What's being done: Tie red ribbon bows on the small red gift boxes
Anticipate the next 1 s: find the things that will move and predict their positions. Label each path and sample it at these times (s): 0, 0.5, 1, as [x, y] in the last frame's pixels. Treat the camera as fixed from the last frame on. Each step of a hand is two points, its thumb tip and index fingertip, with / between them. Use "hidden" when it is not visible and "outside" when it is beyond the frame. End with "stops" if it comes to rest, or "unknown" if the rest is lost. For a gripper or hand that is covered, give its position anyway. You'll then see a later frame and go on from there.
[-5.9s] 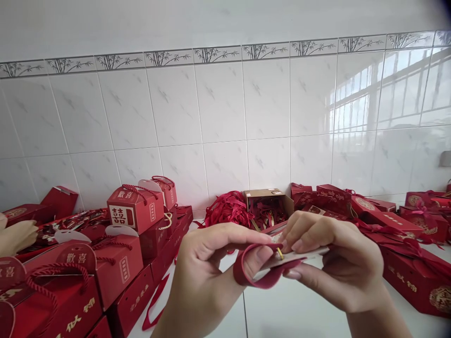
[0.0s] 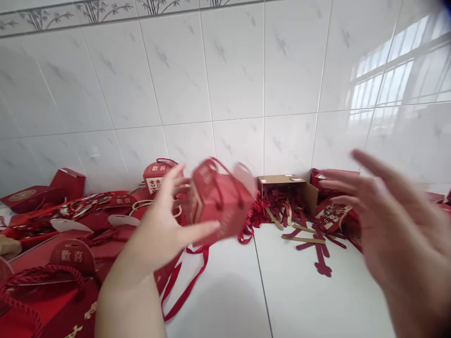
small red gift box with rope handles: [218, 205] [291, 231] [295, 274]
left hand: [211, 217]/[179, 166] [267, 255]/[251, 186] [255, 221]/[249, 220]

